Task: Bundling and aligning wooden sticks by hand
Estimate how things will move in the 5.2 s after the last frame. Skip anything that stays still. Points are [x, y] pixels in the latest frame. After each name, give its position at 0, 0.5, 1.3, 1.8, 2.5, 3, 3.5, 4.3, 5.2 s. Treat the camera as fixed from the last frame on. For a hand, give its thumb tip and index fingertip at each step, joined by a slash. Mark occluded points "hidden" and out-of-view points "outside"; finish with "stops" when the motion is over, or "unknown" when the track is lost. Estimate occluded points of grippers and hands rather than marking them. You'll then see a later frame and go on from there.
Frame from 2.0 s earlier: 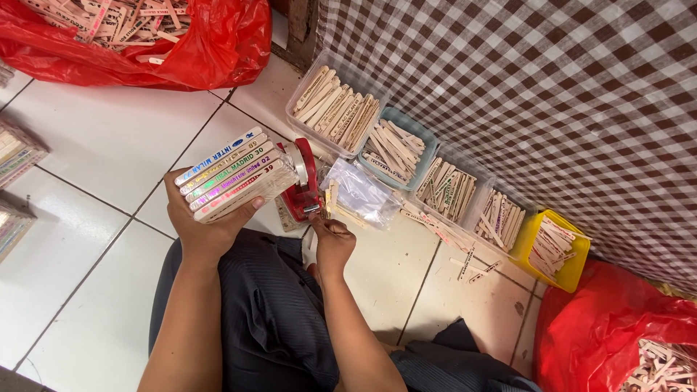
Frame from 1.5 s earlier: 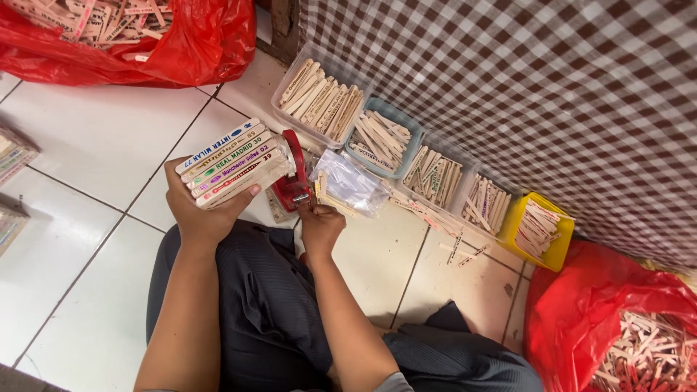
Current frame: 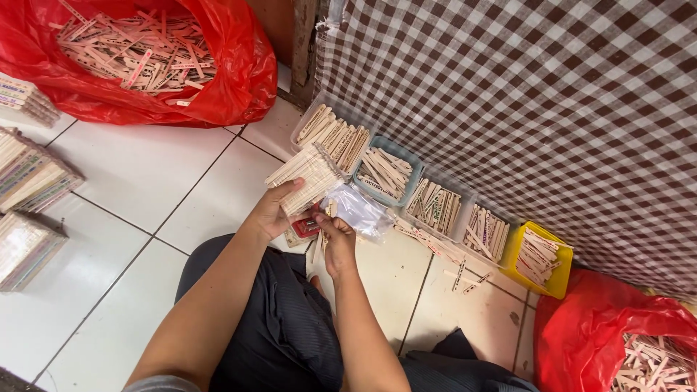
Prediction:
plastic-wrapped bundle of wooden sticks: [306, 179] [297, 167] [291, 164] [287, 163] [293, 169] [275, 179] [264, 170] [251, 157] [260, 156]
left hand: [302, 181]/[306, 180] [299, 173]/[293, 162] [295, 164]/[290, 161] [289, 164]/[285, 160] [292, 172]/[292, 166] [267, 177]/[278, 172] [252, 169]/[267, 164] [234, 155]/[254, 157] [246, 153]/[263, 155]
right hand: [316, 215]/[329, 234] [313, 222]/[326, 242] [312, 231]/[322, 245] [308, 229]/[319, 245] [344, 233]/[344, 250] [343, 240]/[345, 253] [306, 217]/[325, 203] [293, 198]/[310, 188] [304, 190]/[307, 184]

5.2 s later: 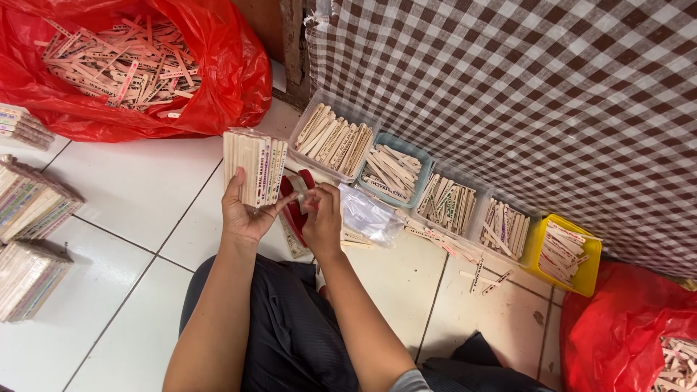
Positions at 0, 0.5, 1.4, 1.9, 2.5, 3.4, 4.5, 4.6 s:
plastic-wrapped bundle of wooden sticks: [255, 167] [282, 178] [296, 184] [275, 175] [268, 162] [261, 159] [274, 158] [274, 159]
left hand: [239, 166]/[259, 165] [275, 181]/[286, 174] [296, 192]/[296, 177] [273, 181]/[275, 169] [263, 170]/[262, 155] [249, 166]/[263, 147] [265, 164]/[274, 154] [266, 164]/[274, 155]
right hand: [304, 199]/[307, 193] [322, 238]/[322, 232] [315, 237]/[336, 225] [315, 221]/[340, 199] [295, 178]/[314, 162] [298, 184]/[318, 165] [318, 233]/[335, 206] [318, 236]/[335, 209]

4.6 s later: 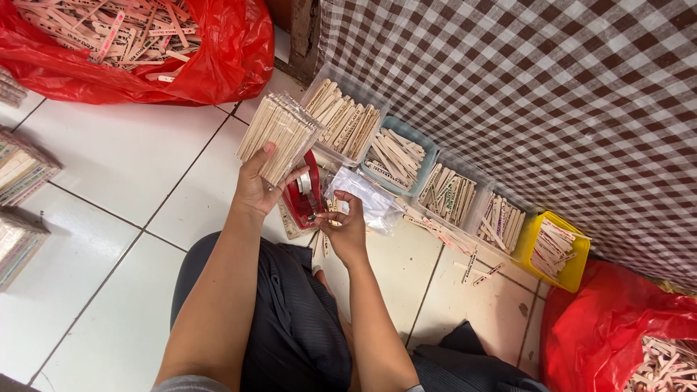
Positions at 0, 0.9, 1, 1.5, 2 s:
plastic-wrapped bundle of wooden sticks: [279, 137] [292, 152] [311, 170] [428, 274] [413, 262]
strip of clear tape: [316, 201] [381, 225] [401, 233] hidden hidden
left hand: [271, 143]/[278, 133] [292, 161]/[288, 136] [315, 183]/[303, 150] [416, 292]/[406, 255] [406, 278]/[393, 244]
right hand: [319, 221]/[338, 194] [384, 237]/[384, 219] [408, 249]/[403, 229] [458, 298]/[460, 284] [424, 286]/[445, 254]

